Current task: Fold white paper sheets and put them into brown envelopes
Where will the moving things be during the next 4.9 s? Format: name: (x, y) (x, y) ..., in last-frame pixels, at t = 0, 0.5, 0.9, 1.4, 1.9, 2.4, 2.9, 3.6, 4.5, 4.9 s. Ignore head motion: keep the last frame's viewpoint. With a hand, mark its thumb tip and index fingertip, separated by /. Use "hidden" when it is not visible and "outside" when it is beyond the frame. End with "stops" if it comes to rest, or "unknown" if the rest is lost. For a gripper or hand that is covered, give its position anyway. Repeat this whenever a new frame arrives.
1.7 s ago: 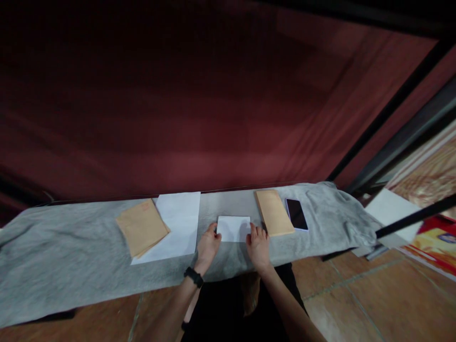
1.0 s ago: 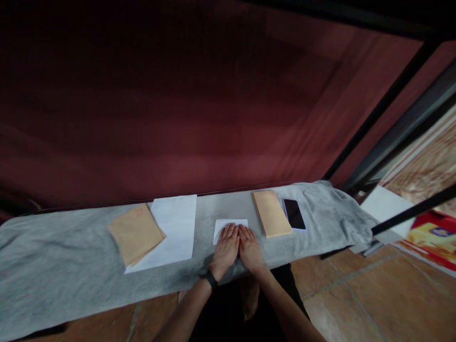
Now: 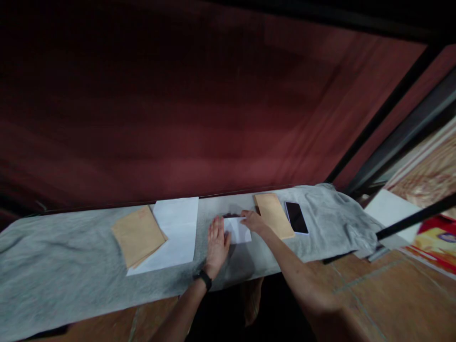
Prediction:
left hand: (226, 234)/(221, 219) (229, 251)/(230, 235) (241, 246)/(242, 232) (232, 244)/(230, 229) (234, 259)/(234, 242) (238, 268)/(235, 248) (232, 261)/(225, 243) (228, 243)/(222, 227) stops
right hand: (243, 221)/(240, 218) (252, 248)/(241, 239) (246, 240)/(239, 234) (239, 242)/(240, 229) (241, 244)/(243, 229) (234, 249)/(231, 235) (239, 249)/(242, 232) (240, 247)/(243, 231) (242, 246)/(246, 230) (246, 254)/(250, 237)

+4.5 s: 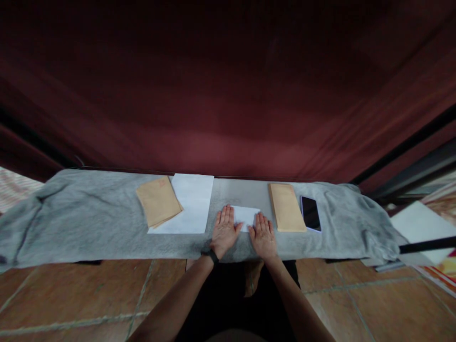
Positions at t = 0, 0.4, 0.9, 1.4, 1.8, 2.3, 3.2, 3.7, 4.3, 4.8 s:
folded white paper: (244, 219) (244, 219) (244, 219) (244, 219) (245, 217) (245, 218) (255, 204) (246, 224) stops
left hand: (241, 224)/(234, 207) (240, 225)/(233, 209) (243, 236)/(240, 219) (251, 234)/(252, 221) (259, 224)/(261, 213) (240, 220)/(238, 207) (239, 213)/(245, 212) (233, 237)/(242, 232) (235, 236)/(243, 234) (252, 229)/(254, 218)
right hand: (251, 229)/(257, 215) (254, 237)/(260, 222) (254, 237)/(259, 223) (256, 243)/(257, 229) (256, 243)/(258, 228) (255, 242)/(258, 227) (266, 241)/(268, 227) (258, 238)/(255, 226) (256, 233)/(255, 220) (255, 233)/(254, 220)

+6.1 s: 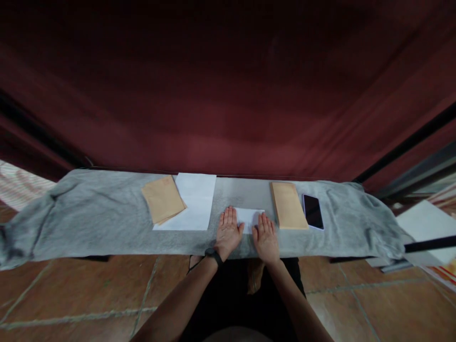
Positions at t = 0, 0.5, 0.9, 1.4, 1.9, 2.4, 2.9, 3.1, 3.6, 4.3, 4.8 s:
left hand: (241, 224)/(235, 209) (259, 232)/(261, 220) (258, 226)/(255, 212) (247, 227)/(240, 212) (247, 250)/(249, 232) (247, 254)/(250, 236) (248, 256)/(250, 235) (248, 255)/(251, 234) (248, 256)/(250, 234) (256, 229)/(254, 215) (246, 226)/(241, 210)
right hand: (254, 230)/(259, 217) (255, 239)/(255, 223) (253, 239)/(253, 225) (252, 238)/(257, 222) (252, 239)/(258, 223) (256, 240)/(258, 225) (250, 223)/(250, 211) (252, 218)/(255, 207) (251, 237)/(255, 222) (254, 240)/(258, 226) (255, 231)/(258, 219)

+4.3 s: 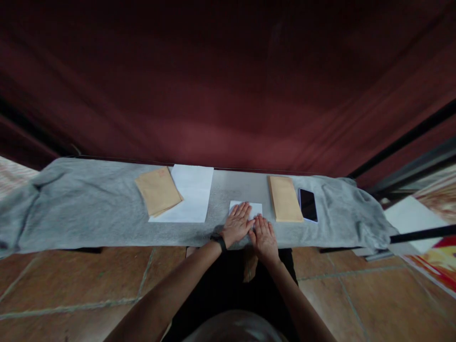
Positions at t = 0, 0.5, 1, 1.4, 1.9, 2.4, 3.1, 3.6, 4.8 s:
left hand: (253, 222)/(251, 208) (243, 219)/(238, 203) (243, 219)/(239, 203) (244, 219)/(237, 201) (222, 207)/(216, 194) (252, 222)/(253, 209) (248, 218)/(241, 203) (245, 217)/(242, 203) (240, 218)/(233, 203)
right hand: (251, 233)/(255, 219) (252, 224)/(255, 212) (256, 208)/(255, 201) (255, 209)/(254, 206) (260, 214)/(253, 211) (259, 224)/(252, 219) (258, 222)/(254, 218) (247, 215)/(247, 204) (251, 216)/(259, 205)

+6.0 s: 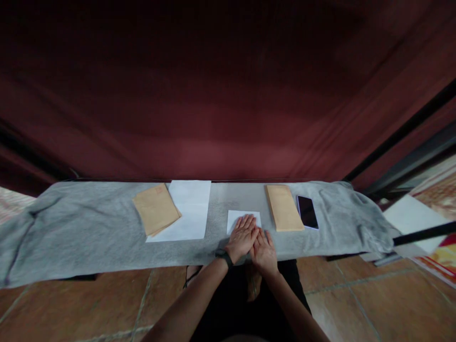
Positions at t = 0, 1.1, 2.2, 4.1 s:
left hand: (255, 231)/(256, 220) (245, 253)/(247, 235) (242, 252)/(236, 231) unknown
right hand: (251, 244)/(250, 232) (252, 240)/(251, 227) (250, 233)/(256, 218) (241, 241)/(242, 228)

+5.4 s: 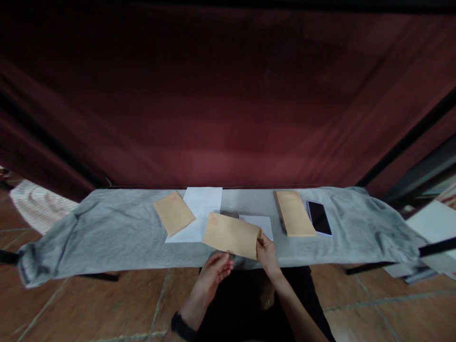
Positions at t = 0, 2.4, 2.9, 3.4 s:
brown envelope: (232, 236) (250, 264) (247, 261) (233, 249)
left hand: (229, 254)/(227, 257) (235, 266)/(252, 250) (234, 265)/(255, 253) (223, 258)/(235, 235)

